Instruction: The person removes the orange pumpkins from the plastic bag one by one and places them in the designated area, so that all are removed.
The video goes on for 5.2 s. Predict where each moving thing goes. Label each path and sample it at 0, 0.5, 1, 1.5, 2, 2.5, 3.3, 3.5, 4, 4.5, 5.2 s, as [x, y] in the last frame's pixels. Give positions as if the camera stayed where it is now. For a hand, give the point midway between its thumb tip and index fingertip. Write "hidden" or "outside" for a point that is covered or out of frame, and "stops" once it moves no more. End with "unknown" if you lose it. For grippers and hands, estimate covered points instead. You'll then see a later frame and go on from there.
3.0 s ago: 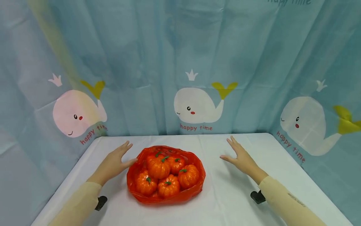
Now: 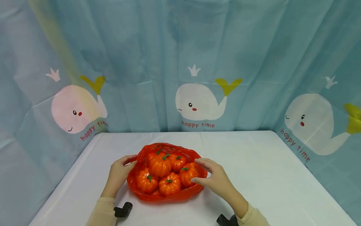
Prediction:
small orange pumpkin: [190, 175] [190, 175] [189, 174] [188, 174] [188, 173] [189, 171] [195, 168] [198, 166] [202, 160] [213, 153] [220, 151]
right hand: [189, 171] [188, 172] [185, 174] [183, 175] [184, 173] [186, 171] [192, 169] [196, 167] [201, 161] [211, 154] [219, 151]

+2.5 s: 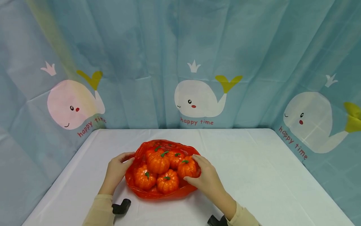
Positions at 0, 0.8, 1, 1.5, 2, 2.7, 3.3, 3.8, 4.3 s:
small orange pumpkin: [188, 168] [194, 165] [197, 163] [201, 158] [212, 150] [218, 148] [220, 149] stops
right hand: [184, 168] [191, 166] [194, 164] [200, 159] [210, 151] [218, 149] stops

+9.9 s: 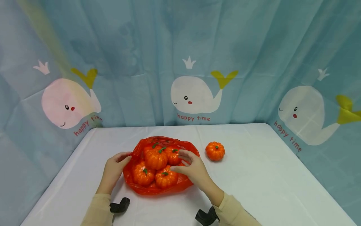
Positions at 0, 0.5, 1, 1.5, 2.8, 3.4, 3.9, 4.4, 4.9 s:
small orange pumpkin with long stem: [156, 159] [156, 159] [156, 159] [156, 159] [156, 158] [159, 157] [162, 156] [166, 154] [170, 153]
right hand: [171, 159] [164, 158] [161, 157] [157, 157] [153, 158] [157, 156] [160, 155] [164, 152] [168, 152]

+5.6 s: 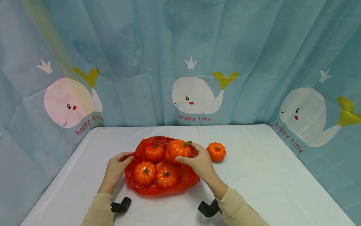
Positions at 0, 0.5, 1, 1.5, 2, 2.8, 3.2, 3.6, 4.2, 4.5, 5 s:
small orange pumpkin with long stem: [179, 152] [185, 151] [197, 149] [206, 149] [212, 148] [228, 145] [235, 144] [239, 145] [240, 146] stops
right hand: [179, 150] [184, 150] [196, 149] [207, 150] [213, 148] [230, 145] [236, 145] [240, 145] [241, 146] stops

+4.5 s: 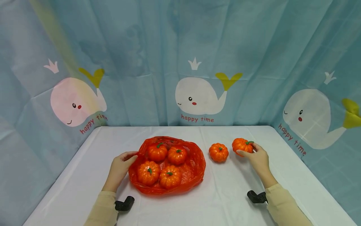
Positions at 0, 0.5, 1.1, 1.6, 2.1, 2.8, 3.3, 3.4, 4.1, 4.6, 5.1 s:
right hand: [243, 148] [242, 150] [242, 151] [241, 152] [240, 153] [249, 152] [246, 159] [244, 159] [229, 162] [216, 162] [208, 163]

